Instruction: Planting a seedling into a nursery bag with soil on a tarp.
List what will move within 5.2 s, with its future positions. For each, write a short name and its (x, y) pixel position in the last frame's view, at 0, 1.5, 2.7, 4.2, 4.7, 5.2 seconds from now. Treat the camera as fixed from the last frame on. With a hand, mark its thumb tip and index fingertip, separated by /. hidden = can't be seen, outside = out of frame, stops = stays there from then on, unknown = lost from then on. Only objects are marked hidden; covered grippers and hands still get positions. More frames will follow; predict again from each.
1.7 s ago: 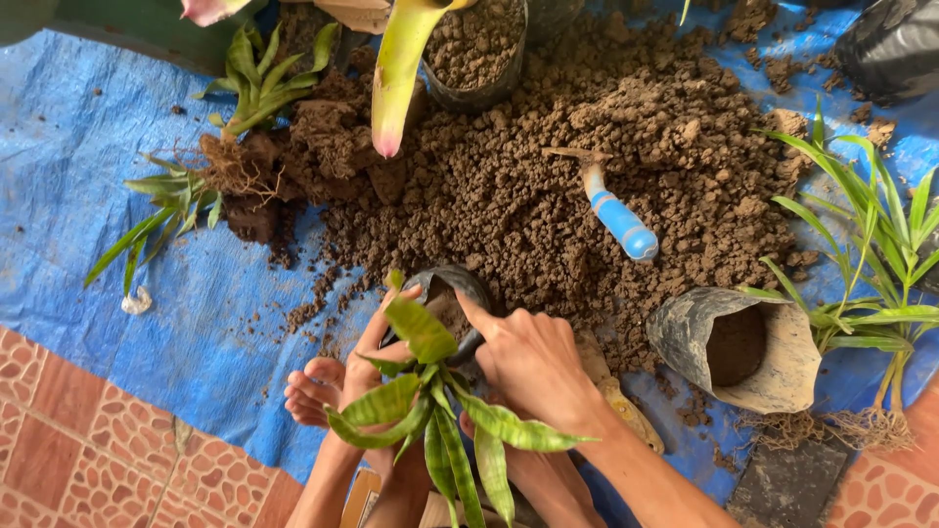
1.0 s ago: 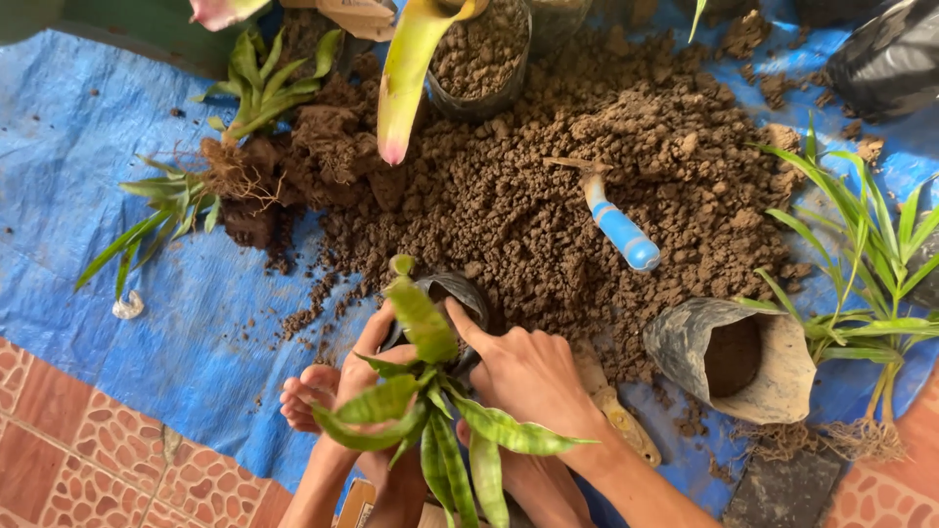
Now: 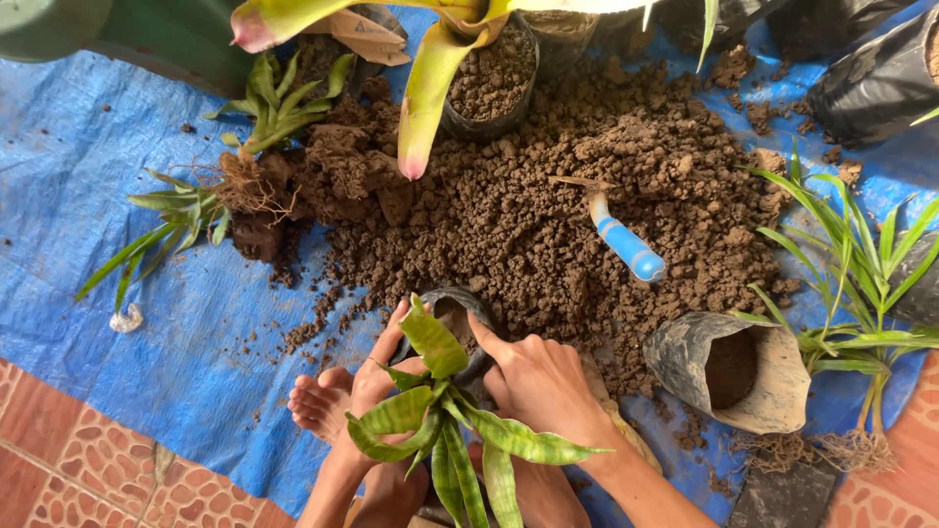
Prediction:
left hand: (440, 396)/(455, 358) (432, 385)/(438, 338) (415, 399)/(339, 378) (424, 397)/(409, 317) (397, 314)/(426, 291) (383, 383)/(393, 365)
right hand: (501, 376)/(477, 312) (478, 407)/(477, 328) (502, 350)/(459, 297) (572, 346)/(566, 326) (464, 400)/(491, 326) (506, 315)/(508, 294)

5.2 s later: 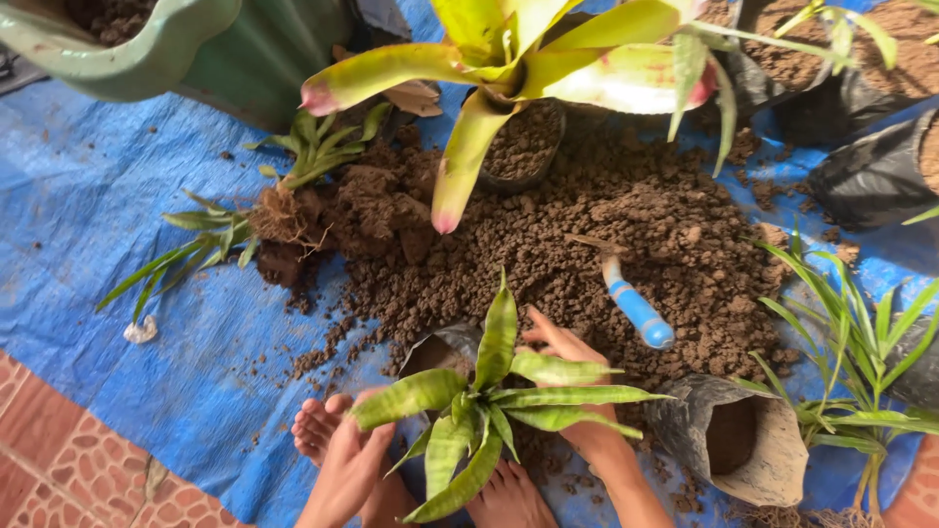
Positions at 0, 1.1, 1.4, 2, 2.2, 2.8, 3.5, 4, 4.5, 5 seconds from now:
black nursery bag with green seedling: (461, 386) (461, 363) (464, 408) (473, 403) (472, 402) (473, 401) (475, 406) (478, 387) (474, 401) (462, 406)
left hand: (388, 422)/(398, 404) (416, 372)/(422, 326) (438, 364)/(441, 344) (382, 350)/(470, 335) (377, 349)/(469, 334) (367, 353)/(476, 339) (379, 342)/(472, 334) (356, 362)/(460, 337) (359, 362)/(462, 341) (359, 354)/(462, 342)
right hand: (516, 365)/(519, 344) (480, 436)/(474, 407) (458, 451)/(482, 404) (481, 432)/(502, 404) (469, 439)/(495, 396) (484, 438)/(488, 364) (463, 442)/(496, 381) (515, 457)/(532, 427) (479, 455)/(514, 411) (470, 512)/(478, 430)

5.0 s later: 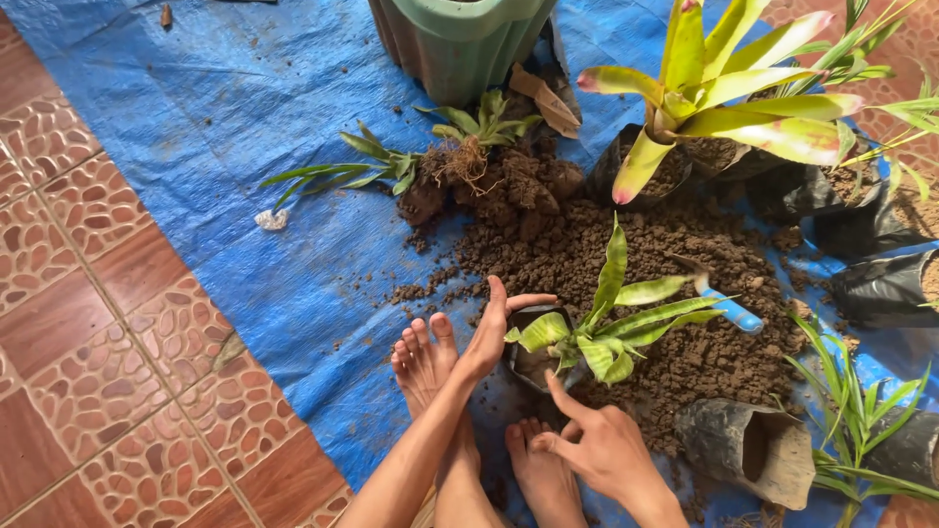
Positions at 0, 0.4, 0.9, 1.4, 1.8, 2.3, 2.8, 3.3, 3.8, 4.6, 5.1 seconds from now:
left hand: (490, 280)/(554, 303) (491, 285)/(552, 306) (493, 285)/(553, 303) (490, 281)/(552, 301) (491, 282)/(551, 301) (493, 280)/(552, 301) (494, 287)/(550, 303) (484, 296)/(535, 298) (482, 300)/(529, 296) (481, 300)/(533, 297) (482, 292)/(533, 291)
right hand: (537, 437)/(548, 378) (511, 416)/(539, 363) (499, 402)/(537, 353) (500, 398)/(544, 349) (502, 396)/(542, 350) (501, 390)/(549, 346) (502, 382)/(539, 344) (502, 395)/(532, 347) (520, 404)/(538, 355) (552, 392)/(583, 392) (541, 375)/(567, 340)

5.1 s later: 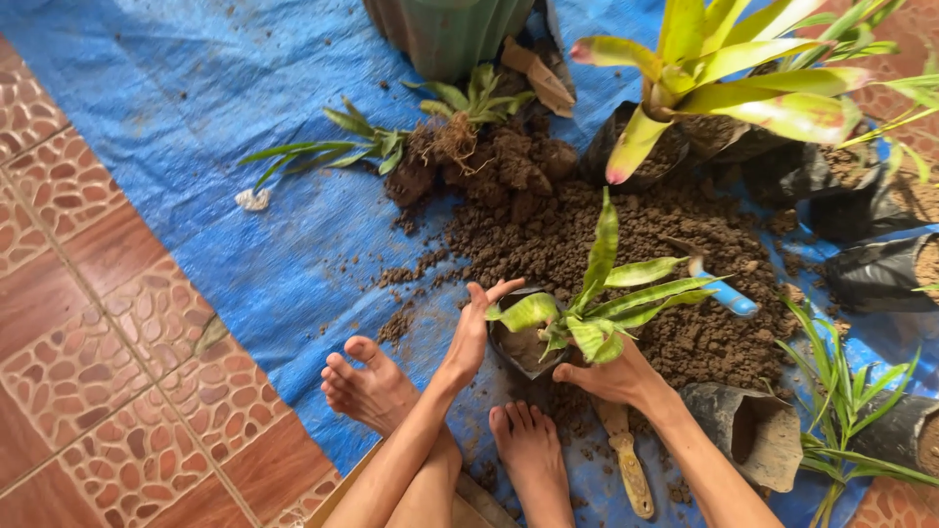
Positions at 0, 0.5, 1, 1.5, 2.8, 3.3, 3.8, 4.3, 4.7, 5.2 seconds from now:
left hand: (473, 283)/(525, 281) (472, 291)/(524, 285) (475, 290)/(530, 284) (473, 288)/(524, 282) (476, 287)/(502, 269) (471, 292)/(502, 268) (472, 293)/(506, 270) (472, 293)/(501, 265) (467, 290)/(501, 272) (470, 290)/(508, 274)
right hand: (534, 367)/(559, 330) (544, 377)/(565, 324) (533, 384)/(557, 357) (540, 381)/(555, 330) (534, 392)/(570, 347) (527, 379)/(558, 352) (526, 387)/(565, 389) (524, 386)/(550, 381) (534, 381)/(569, 382) (530, 384)/(572, 372)

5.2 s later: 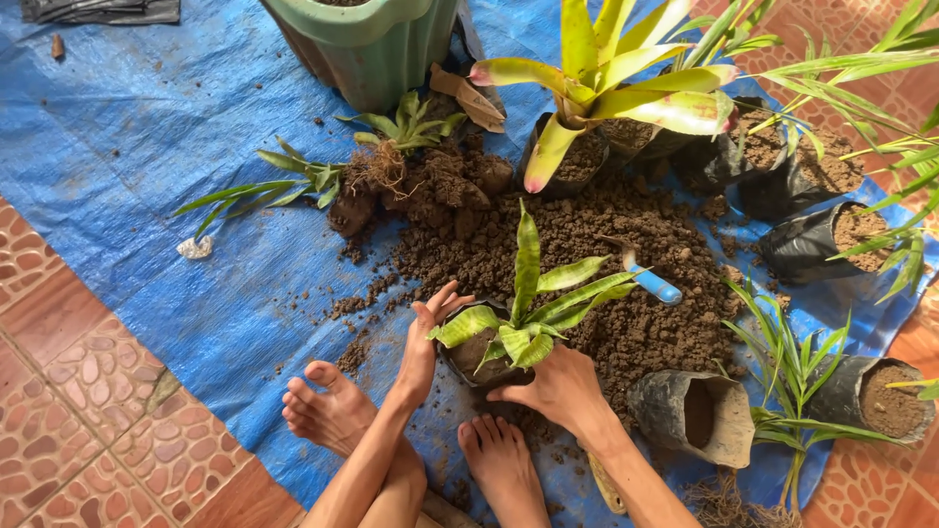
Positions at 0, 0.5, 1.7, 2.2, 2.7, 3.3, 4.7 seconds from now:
right hand: (488, 385)/(528, 370) (503, 387)/(508, 325) (509, 385)/(507, 328) (508, 367)/(525, 345) (495, 392)/(523, 348) (497, 401)/(510, 333) (491, 387)/(503, 327)

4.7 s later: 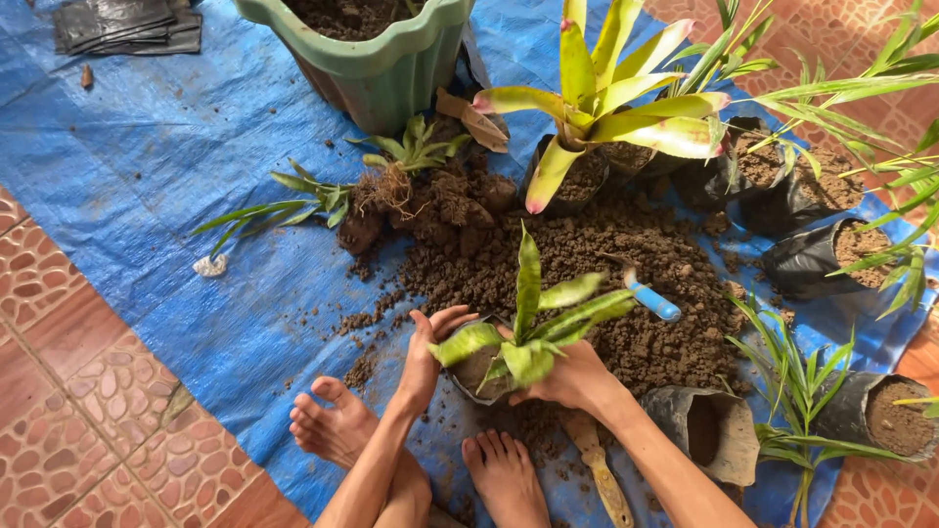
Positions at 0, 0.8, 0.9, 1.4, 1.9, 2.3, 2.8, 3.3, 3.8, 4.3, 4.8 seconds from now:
left hand: (408, 316)/(465, 310) (429, 312)/(485, 306) (429, 312)/(485, 306) (410, 300)/(484, 300) (412, 301)/(490, 306) stops
right hand: (496, 399)/(508, 340) (429, 409)/(482, 368) (429, 403)/(479, 382) (420, 399)/(466, 372) (421, 423)/(468, 358) (423, 406)/(458, 389) (428, 426)/(466, 360) (443, 407)/(502, 345) (438, 410)/(504, 343) (434, 405)/(490, 348) (437, 423)/(488, 352)

